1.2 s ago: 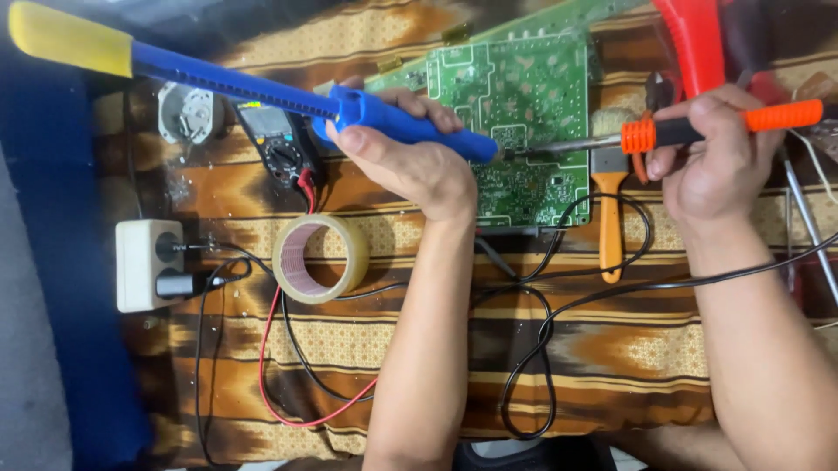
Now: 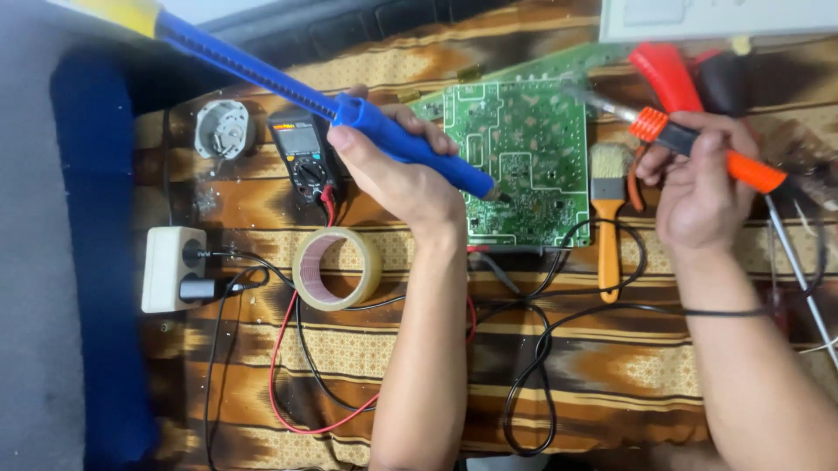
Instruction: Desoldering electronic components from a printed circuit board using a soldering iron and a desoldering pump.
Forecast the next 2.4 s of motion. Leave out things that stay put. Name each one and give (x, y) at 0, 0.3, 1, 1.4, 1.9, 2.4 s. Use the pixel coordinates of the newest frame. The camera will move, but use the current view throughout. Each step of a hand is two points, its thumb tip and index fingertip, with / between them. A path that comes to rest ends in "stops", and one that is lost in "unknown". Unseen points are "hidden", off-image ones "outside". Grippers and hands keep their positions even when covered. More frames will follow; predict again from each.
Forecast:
blue desoldering pump with yellow cap: (343, 114) (318, 113) (226, 153) outside outside (549, 284)
orange and black soldering iron: (670, 135) (671, 117) (690, 153) (799, 173) (829, 152) (596, 182)
left hand: (335, 137)/(370, 92) (314, 146)/(352, 91) (207, 196)/(252, 112) outside/(30, 300) outside (535, 307)/(538, 259)
right hand: (713, 137)/(676, 127) (694, 140)/(679, 101) (720, 147)/(700, 138) outside/(815, 153) (809, 151)/(808, 106) (650, 193)/(586, 147)

